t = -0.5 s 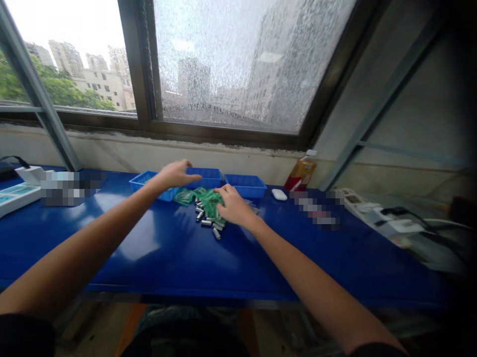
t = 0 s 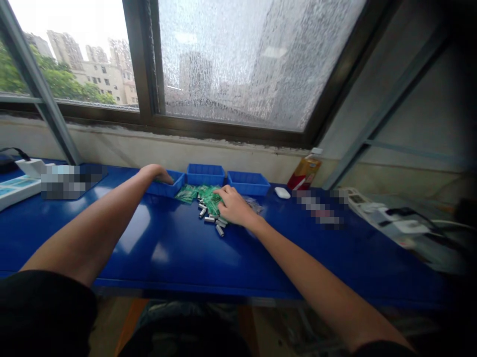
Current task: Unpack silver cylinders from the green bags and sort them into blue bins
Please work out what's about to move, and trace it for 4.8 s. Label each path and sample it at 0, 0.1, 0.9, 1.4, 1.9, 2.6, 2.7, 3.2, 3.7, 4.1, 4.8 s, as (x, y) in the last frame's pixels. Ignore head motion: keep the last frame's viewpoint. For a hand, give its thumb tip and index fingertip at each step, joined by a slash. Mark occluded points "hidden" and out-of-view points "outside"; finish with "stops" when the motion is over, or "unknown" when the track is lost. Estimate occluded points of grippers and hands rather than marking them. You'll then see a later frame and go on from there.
blue plastic bin: (165, 184) (165, 184) (165, 184) (155, 179) (162, 172) (165, 178) stops
bunch of green bags: (203, 197) (203, 197) (220, 193) (214, 218) stops
small green bag: hidden hidden hidden hidden hidden hidden hidden (195, 190) (205, 190) (200, 185) (183, 176)
right hand: (222, 202)/(213, 193) (222, 202)/(213, 193) (223, 189)/(229, 177) (225, 184)/(231, 175) (219, 174)/(220, 172) (227, 179)/(227, 179) (227, 182)/(226, 180) (207, 194)/(206, 188) (215, 185)/(215, 190) (208, 189)/(206, 197) (208, 198)/(201, 190)

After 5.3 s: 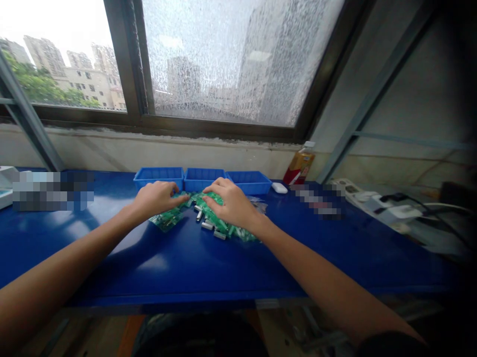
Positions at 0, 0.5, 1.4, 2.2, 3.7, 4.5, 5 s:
small green bag: hidden hidden (212, 185) (210, 189) (211, 198) (219, 180) (208, 190)
left hand: (188, 197)/(177, 195) (190, 197)/(187, 193) (202, 184)/(205, 198) (199, 191)/(203, 190) (203, 207)/(203, 201) (205, 192)/(207, 198) (200, 194)/(202, 193)
right hand: (205, 198)/(203, 194) (209, 196)/(206, 191) (220, 181)/(218, 184) (217, 177)/(213, 191) (220, 196)/(218, 198) (223, 187)/(225, 189) (213, 181)/(212, 199)

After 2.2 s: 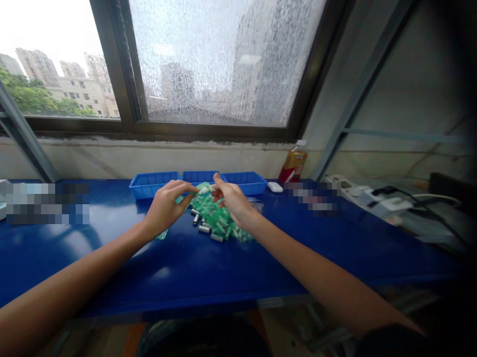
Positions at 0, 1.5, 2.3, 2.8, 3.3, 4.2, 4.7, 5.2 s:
small green bag: (204, 191) (206, 201) (213, 183) (201, 193) (193, 186) (186, 189) (148, 166) (148, 183)
left hand: (193, 195)/(197, 193) (199, 210)/(199, 204) (200, 195)/(202, 201) (195, 197)/(197, 196) (192, 186)/(194, 191) (190, 192)/(189, 183) (154, 169)/(152, 162) (181, 197)/(178, 184)
right hand: (211, 180)/(208, 193) (215, 198)/(213, 200) (218, 189)/(219, 191) (207, 184)/(207, 201) (206, 201)/(194, 193) (203, 195)/(194, 191) (229, 174)/(229, 174) (236, 183)/(237, 182)

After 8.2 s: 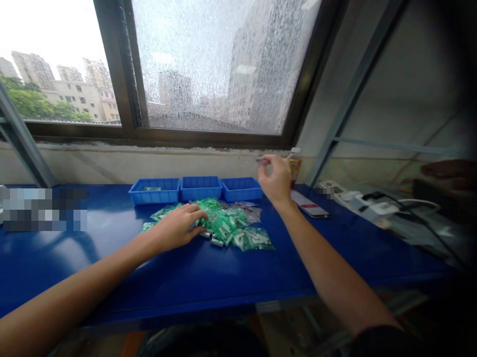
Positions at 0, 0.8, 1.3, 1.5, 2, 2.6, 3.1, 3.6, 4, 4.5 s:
small clear bag: hidden (228, 199) (210, 205) (211, 204) (211, 200) (201, 202) (203, 210) (205, 198) (195, 196) (232, 180)
left hand: (203, 227)/(207, 221) (203, 224)/(207, 219) (204, 210)/(203, 215) (204, 213)/(203, 212) (206, 208)/(206, 200) (202, 211)/(201, 213) (199, 197)/(199, 207) (204, 210)/(205, 209) (196, 197)/(194, 203) (205, 221)/(212, 212)
right hand: (263, 167)/(262, 162) (233, 193)/(232, 196) (211, 196)/(218, 201) (216, 186)/(221, 194) (212, 189)/(214, 197) (203, 210)/(204, 212) (212, 203)/(206, 202) (206, 198)/(204, 206) (203, 207)/(199, 208) (237, 176)/(237, 181)

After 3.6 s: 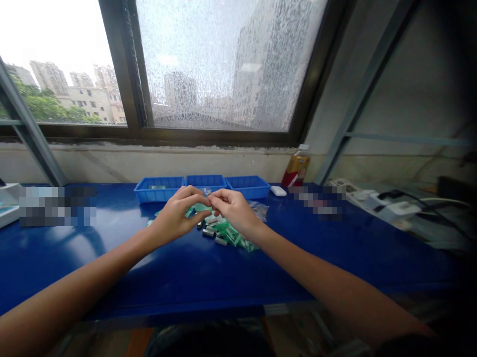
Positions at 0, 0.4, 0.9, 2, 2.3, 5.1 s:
small clear bag: (208, 195) (198, 193) (236, 177) (242, 186) stops
small clear bag: hidden hidden hidden (207, 201) (197, 196) hidden
left hand: (207, 208)/(209, 206) (199, 194)/(198, 200) (209, 219)/(216, 210) (200, 191)/(208, 208) (198, 195)/(195, 195) unknown
right hand: (209, 196)/(208, 204) (206, 205)/(202, 206) (241, 173)/(241, 178) (214, 199)/(213, 200) (205, 204)/(206, 209) (224, 198)/(226, 195)

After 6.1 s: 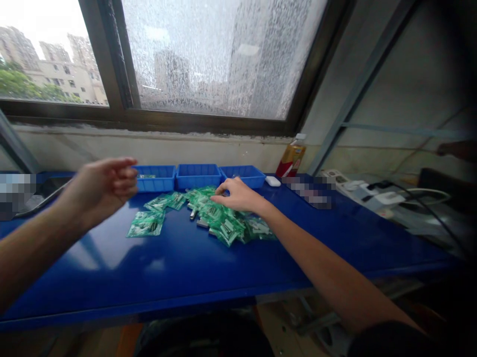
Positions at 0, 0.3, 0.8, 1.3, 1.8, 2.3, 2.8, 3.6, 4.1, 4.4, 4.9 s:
small green bag: (172, 201) (172, 201) (173, 201) (173, 199) (171, 193) (173, 207) (176, 207) (174, 208) (173, 209) (172, 210) (169, 213)
small green bag: hidden hidden hidden hidden hidden hidden hidden (242, 207) (203, 204) (194, 190) (193, 185)
right hand: (213, 200)/(217, 200) (213, 204)/(216, 205) (214, 191)/(214, 191) (227, 191)/(223, 195) (219, 195)/(219, 196) (222, 192)/(220, 191) (237, 202)/(230, 196) (254, 222)/(252, 217) (206, 206)/(207, 209) (198, 182)/(197, 196) (208, 196)/(190, 190)

